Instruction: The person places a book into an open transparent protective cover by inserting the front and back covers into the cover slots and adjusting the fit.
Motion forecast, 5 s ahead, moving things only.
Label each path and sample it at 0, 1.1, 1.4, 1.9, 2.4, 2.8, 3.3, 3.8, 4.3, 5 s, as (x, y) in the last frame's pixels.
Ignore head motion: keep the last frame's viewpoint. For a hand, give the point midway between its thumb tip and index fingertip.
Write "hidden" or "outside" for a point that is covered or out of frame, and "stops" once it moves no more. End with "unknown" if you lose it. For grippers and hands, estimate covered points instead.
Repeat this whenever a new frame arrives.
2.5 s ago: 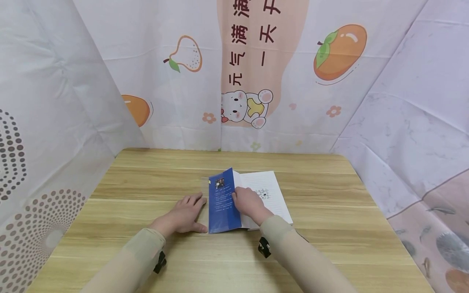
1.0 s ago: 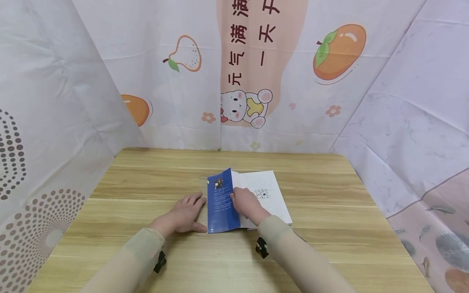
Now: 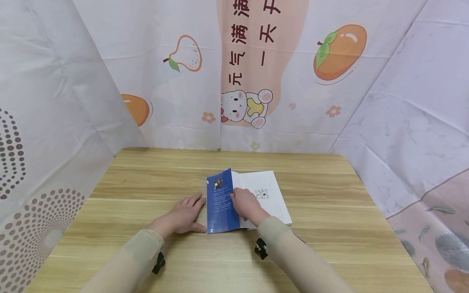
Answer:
right hand: (236, 199) (234, 200) (234, 200) (233, 200) (233, 200) (233, 200) (234, 201) (236, 199) (233, 212) unknown

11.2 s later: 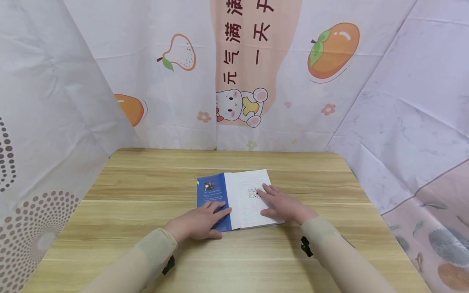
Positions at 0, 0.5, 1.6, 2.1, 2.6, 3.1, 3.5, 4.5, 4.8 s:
left hand: (231, 224) (231, 224) (229, 218) (233, 219) (237, 220) (245, 223) stops
right hand: (264, 202) (263, 203) (259, 207) (258, 209) (258, 208) (257, 208) (257, 208) (265, 217) (266, 223)

